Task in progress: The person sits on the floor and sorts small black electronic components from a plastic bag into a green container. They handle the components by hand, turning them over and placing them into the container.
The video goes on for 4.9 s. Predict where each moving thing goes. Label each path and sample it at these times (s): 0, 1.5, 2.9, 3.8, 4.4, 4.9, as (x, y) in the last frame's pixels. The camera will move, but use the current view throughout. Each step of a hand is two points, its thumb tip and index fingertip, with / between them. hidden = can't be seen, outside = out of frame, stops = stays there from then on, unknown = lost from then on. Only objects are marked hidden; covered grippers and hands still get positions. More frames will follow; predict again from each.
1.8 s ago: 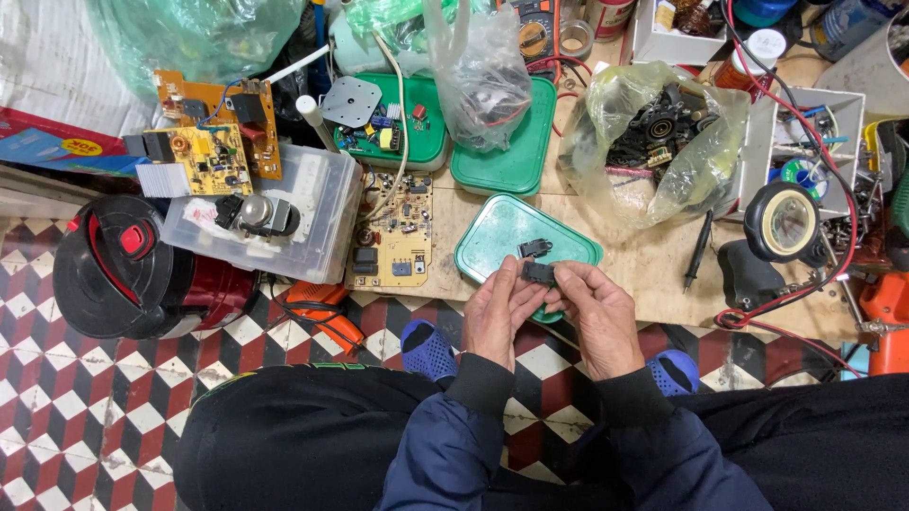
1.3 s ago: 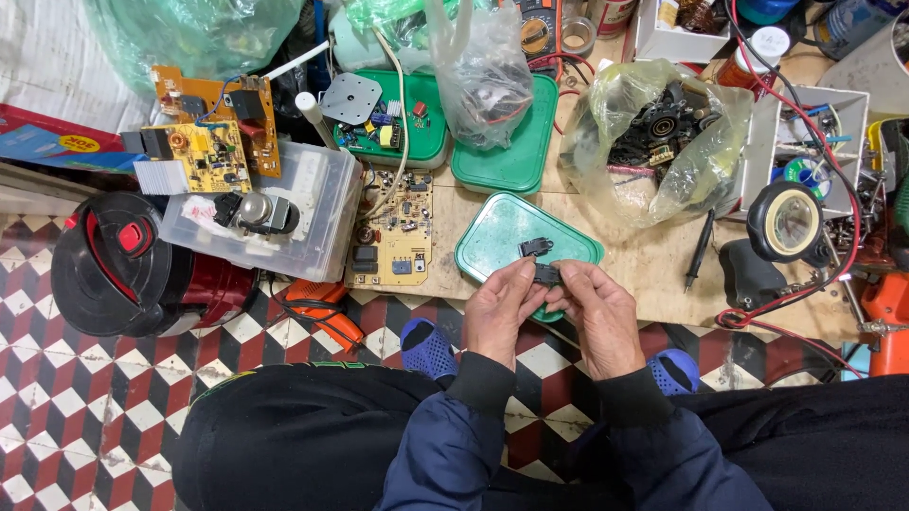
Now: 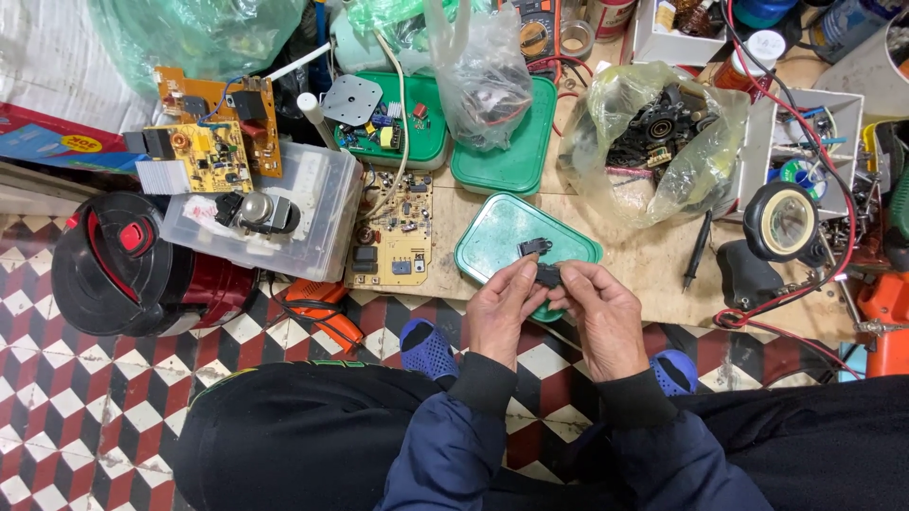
left hand: (535, 266)/(535, 255) (519, 262)/(524, 252) (558, 299)/(540, 246) (569, 301)/(541, 249) stops
right hand: (569, 271)/(561, 263) (536, 287)/(543, 262) (563, 286)/(560, 263) (546, 290)/(551, 265) (556, 289)/(557, 263) (553, 290)/(555, 264)

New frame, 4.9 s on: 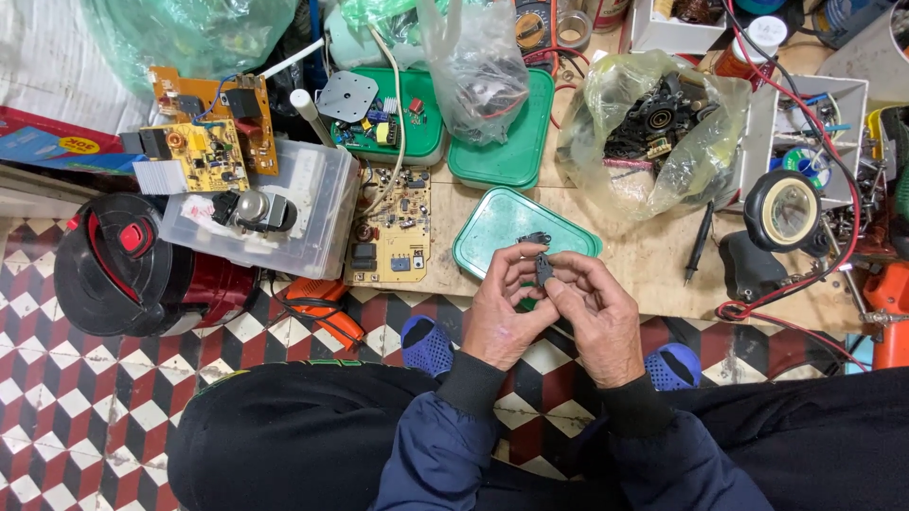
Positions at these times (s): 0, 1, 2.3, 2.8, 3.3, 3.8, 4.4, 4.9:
left hand: (565, 298)/(539, 248) (562, 291)/(534, 254) (554, 277)/(531, 235) (568, 293)/(542, 238) stops
right hand: (548, 284)/(550, 257) (557, 280)/(558, 263) (553, 278)/(553, 253) (562, 273)/(556, 254) stops

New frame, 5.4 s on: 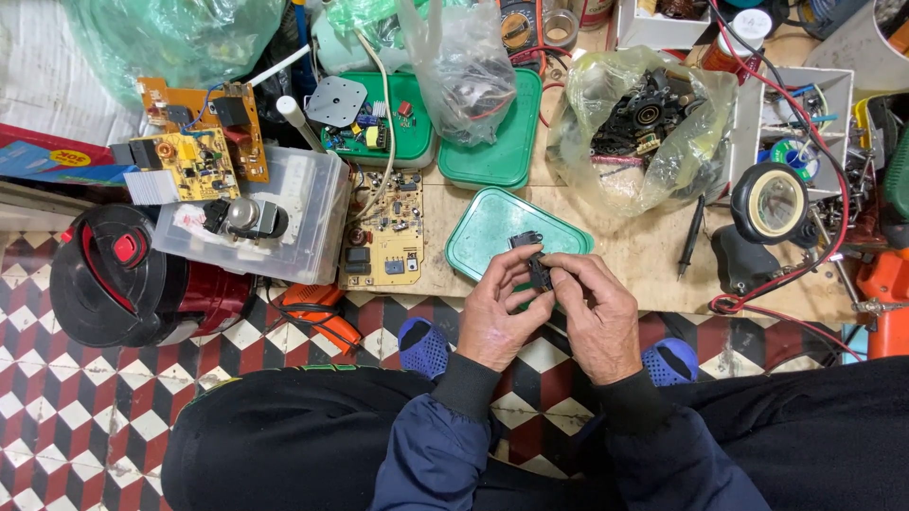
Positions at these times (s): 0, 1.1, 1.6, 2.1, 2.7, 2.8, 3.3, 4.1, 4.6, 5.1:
small black plastic switch: (538, 273) (488, 234) stops
small black plastic switch: (525, 238) (526, 251) (536, 267) (527, 268) (534, 260) (535, 261) (547, 264) (542, 269) stops
left hand: (556, 296)/(537, 246) (515, 258)/(502, 239) (524, 259)/(523, 242) (549, 292)/(521, 231) (550, 287)/(527, 239) (551, 287)/(528, 238) (556, 287)/(541, 237) (562, 301)/(542, 249) stops
right hand: (558, 271)/(543, 263) (526, 265)/(530, 240) (562, 268)/(555, 250) (546, 274)/(552, 263) (543, 274)/(551, 268) (542, 274)/(552, 265) (538, 277)/(546, 256) (540, 278)/(547, 261) stops

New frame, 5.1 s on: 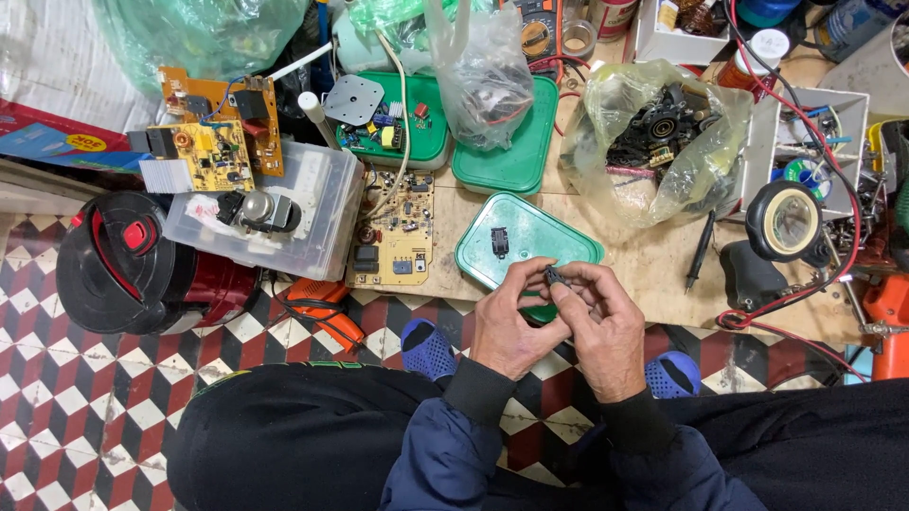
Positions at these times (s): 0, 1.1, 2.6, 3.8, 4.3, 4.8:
small black plastic switch: (552, 275) (555, 280) (557, 281) (559, 284) (557, 282) (601, 266)
right hand: (554, 287)/(558, 271) (570, 279)/(564, 266) (547, 295)/(562, 272) (547, 292)/(560, 274) (546, 290)/(558, 273) (605, 269)/(604, 266)

